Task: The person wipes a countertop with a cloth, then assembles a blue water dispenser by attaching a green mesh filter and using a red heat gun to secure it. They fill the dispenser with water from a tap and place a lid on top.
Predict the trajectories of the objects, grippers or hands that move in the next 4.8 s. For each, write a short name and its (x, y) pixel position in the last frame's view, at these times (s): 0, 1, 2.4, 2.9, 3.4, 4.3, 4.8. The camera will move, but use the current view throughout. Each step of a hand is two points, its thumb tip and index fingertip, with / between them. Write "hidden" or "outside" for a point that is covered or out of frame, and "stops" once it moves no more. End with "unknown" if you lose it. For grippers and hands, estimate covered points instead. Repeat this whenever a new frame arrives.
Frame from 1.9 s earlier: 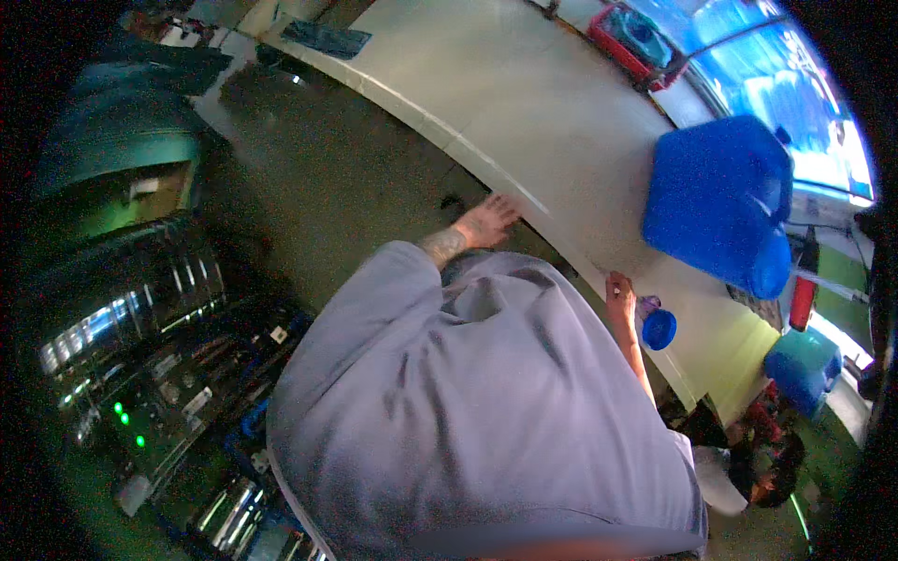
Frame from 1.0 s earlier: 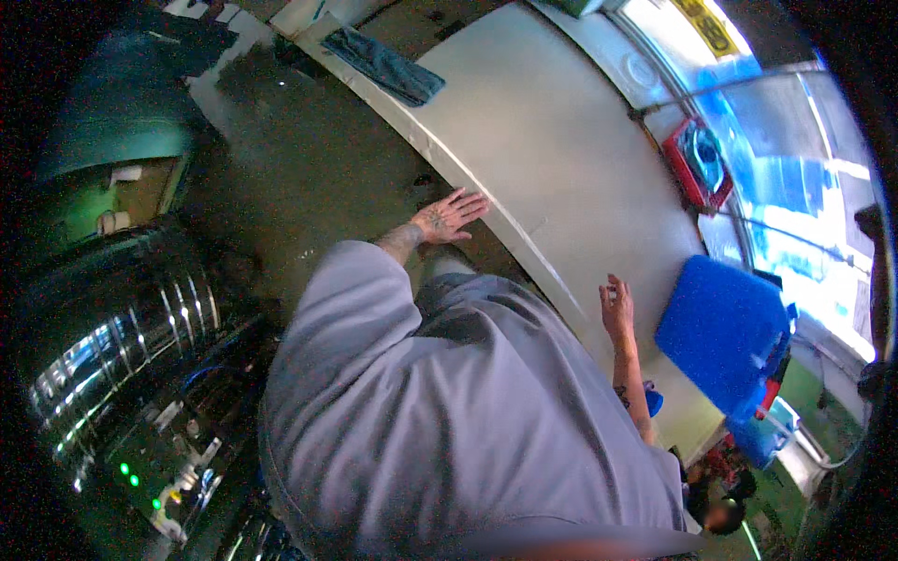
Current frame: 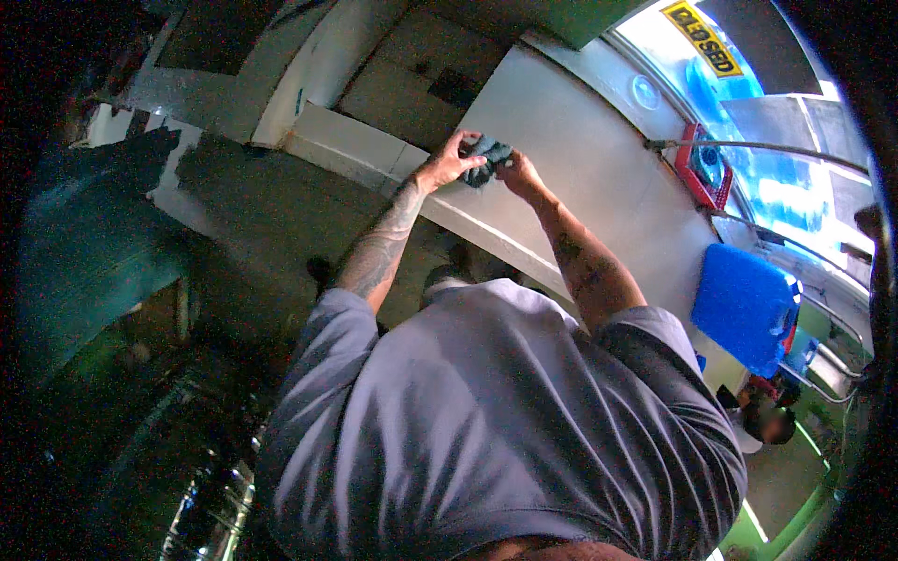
dark teal cloth: (484, 158) (451, 21) (630, 89) (581, 80) (575, 214) (349, 114) (469, 53)
left hand: (484, 162)/(479, 141) (421, 47)/(441, 20) (397, 197)/(357, 163) (391, 201)/(352, 167) (404, 182)/(366, 150) (344, 120)/(347, 99) (451, 64)/(453, 31)
right hand: (489, 169)/(496, 150) (444, 29)/(442, 14) (623, 100)/(635, 88) (575, 86)/(583, 77) (577, 220)/(589, 205) (512, 253)/(531, 228) (462, 87)/(466, 73)

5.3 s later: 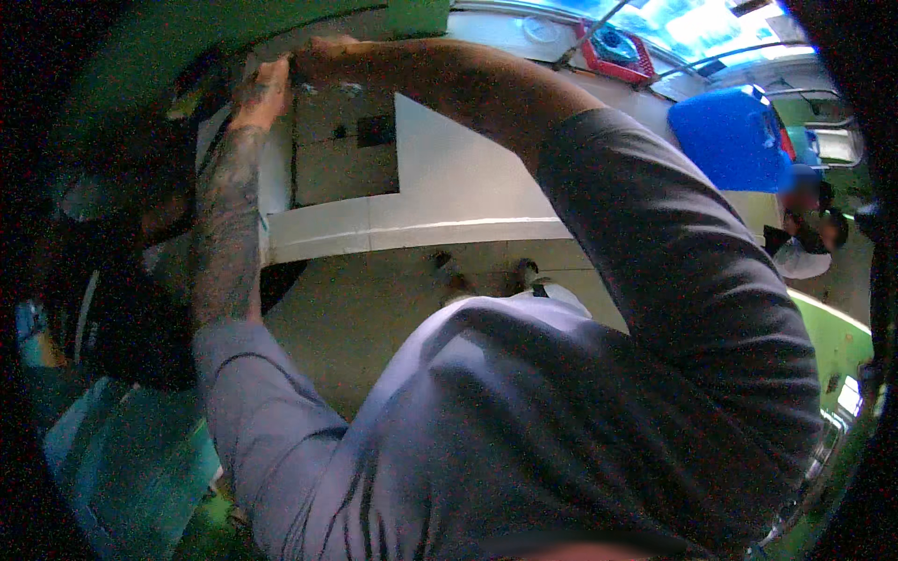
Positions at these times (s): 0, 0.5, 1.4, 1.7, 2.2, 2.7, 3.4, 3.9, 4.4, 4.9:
dark teal cloth: (297, 65) (401, 118) (690, 79) (671, 57) (673, 71) (652, 80) (653, 85) (631, 181) (604, 197) (543, 189)
left hand: (239, 74)/(260, 58) (404, 123)/(398, 113) (515, 176)/(476, 156) (523, 201)/(486, 165) (518, 207)/(484, 169) (526, 211)/(493, 169) (524, 205)/(489, 167) (522, 193)/(490, 170) (608, 185)/(603, 160) (494, 178)/(483, 170)
right hand: (302, 79)/(296, 56) (438, 119)/(432, 113) (733, 69)/(729, 65) (710, 46)/(710, 44) (699, 32)/(696, 30) (654, 75)/(653, 75) (658, 76)/(658, 76) (658, 185)/(648, 175) (633, 229)/(638, 216) (619, 209)/(615, 191)

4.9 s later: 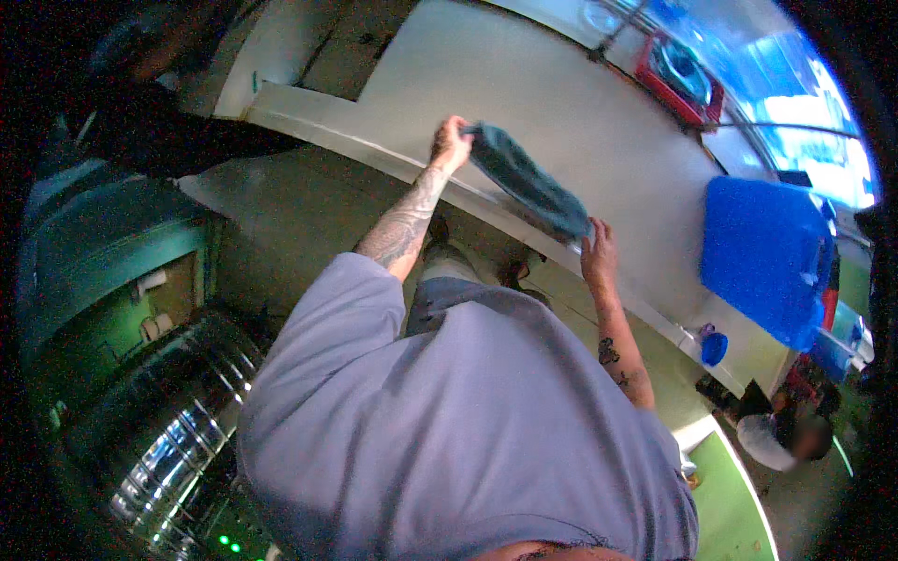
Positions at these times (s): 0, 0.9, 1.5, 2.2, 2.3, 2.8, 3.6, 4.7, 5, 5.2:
dark teal cloth: (528, 180) (359, 117) (354, 121) (354, 121) (354, 121) (349, 112) (302, 101) (323, 115) (392, 94) (405, 140)
left hand: (471, 137)/(466, 125) (318, 113)/(299, 96) (284, 76)/(283, 69) (331, 61)/(324, 46) (351, 70)/(329, 57) (329, 107)/(301, 91) (336, 119)/(341, 114) (300, 98)/(306, 82) (333, 112)/(335, 105) (341, 148)/(344, 137)
right hand: (586, 239)/(592, 218) (382, 173)/(387, 142) (509, 227)/(521, 209) (519, 310)/(532, 306) (519, 286)/(532, 278) (505, 397)/(512, 397) (422, 197)/(435, 189) (371, 127)/(371, 125) (458, 123)/(458, 118) (488, 212)/(495, 205)

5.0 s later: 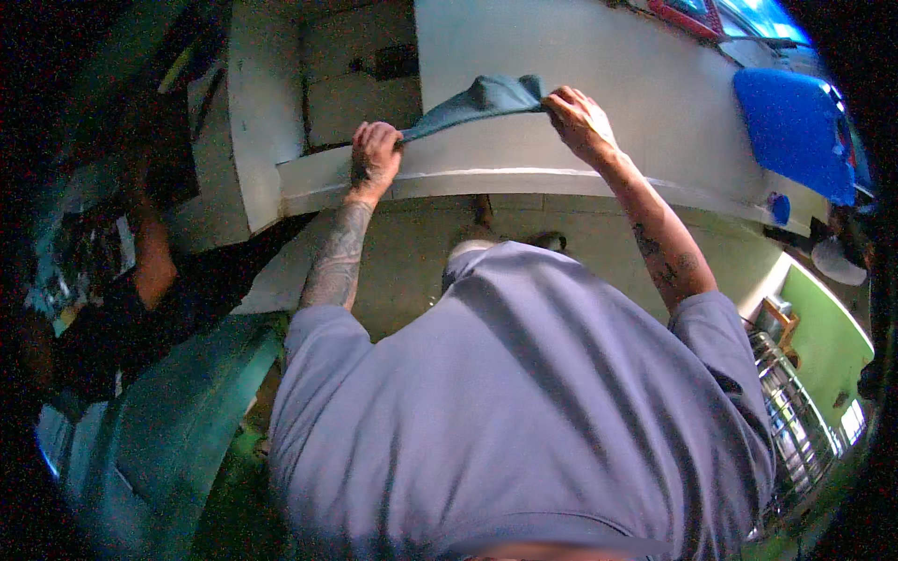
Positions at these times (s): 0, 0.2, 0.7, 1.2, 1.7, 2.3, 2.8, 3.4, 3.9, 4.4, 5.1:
dark teal cloth: (474, 104) (499, 142) (494, 146) (400, 142) (350, 162) stops
left hand: (396, 145)/(397, 138) (425, 175)/(424, 164) (420, 152)/(407, 147) (305, 164)/(300, 161) (502, 179)/(502, 146) (615, 205)/(606, 193) (755, 163)/(757, 136) (818, 141)/(815, 120) (816, 141)/(811, 118) (830, 184)/(820, 146) (823, 175)/(821, 147)
right hand: (552, 110)/(549, 105) (594, 175)/(594, 165) (566, 154)/(577, 147) (490, 144)/(496, 134) (649, 217)/(650, 211) (596, 345)/(589, 350) (674, 310)/(668, 310) (743, 251)/(738, 254) (759, 198)/(758, 197) (780, 151)/(788, 143) (825, 173)/(823, 173)

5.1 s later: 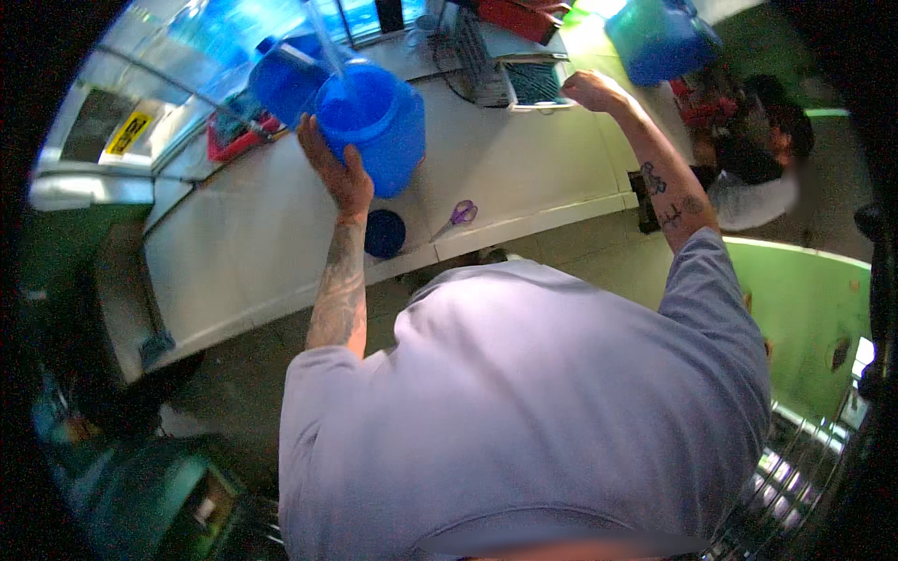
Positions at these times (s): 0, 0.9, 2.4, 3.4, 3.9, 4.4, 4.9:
green patterned plastic seal: hidden (523, 63) (522, 113) (519, 121) (538, 117) (476, 161) (419, 167)
left hand: (352, 145)/(314, 121) (437, 187)/(417, 174) (507, 126)/(496, 125) (511, 131)/(505, 123) (506, 129)/(505, 122) (457, 171)/(448, 171) (408, 175)/(406, 174)
right hand: (559, 95)/(565, 96) (529, 73)/(528, 70) (521, 91)/(507, 83) (517, 127)/(514, 122) (526, 130)/(526, 131) (540, 91)/(536, 78) (544, 24)/outside

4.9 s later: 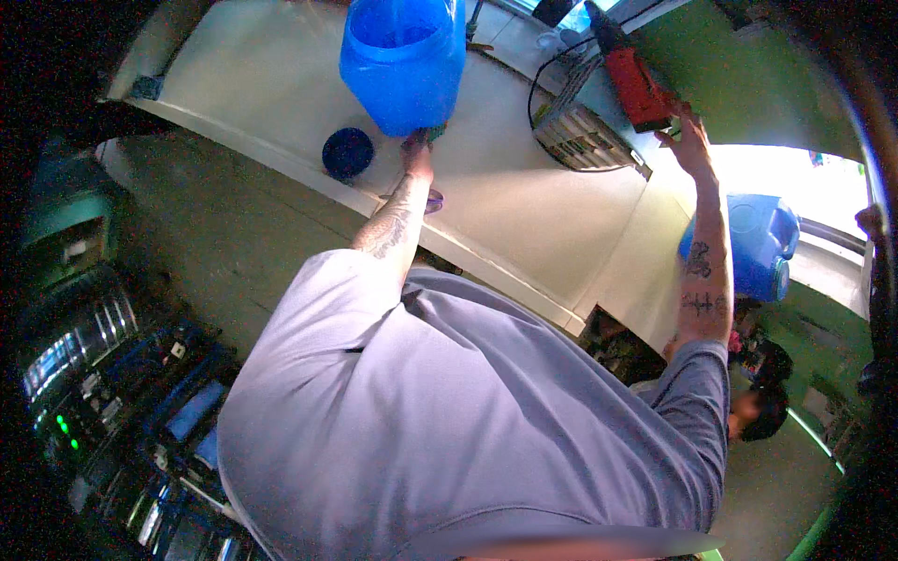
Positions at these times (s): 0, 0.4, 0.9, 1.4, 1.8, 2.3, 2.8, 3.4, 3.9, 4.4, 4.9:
red heat gun: (636, 87) (631, 85) (557, 148) (522, 162) (519, 164) (504, 155) (627, 111) (636, 103) stops
small plastic drawer of green seals: hidden hidden hidden hidden hidden hidden hidden (582, 157) (582, 156) (568, 170) (568, 170)
left hand: (427, 133)/(427, 131) (413, 134)/(417, 123) (426, 133)/(428, 124) (426, 135)/(433, 126) (428, 132)/(437, 126) (338, 141)/(345, 138) (293, 69)/(302, 58) (363, 21)/(377, 0) (368, 23)/outside (326, 20)/outside (577, 165)/(578, 156)
right hand: (659, 131)/(672, 100) (655, 107)/(651, 79) (547, 187)/(547, 181) (505, 191)/(508, 187) (505, 197)/(508, 191) (492, 182)/(502, 173) (622, 141)/(643, 115) (607, 180)/(612, 171) (572, 184)/(579, 181) (575, 155)/(579, 156) (597, 160)/(589, 160)

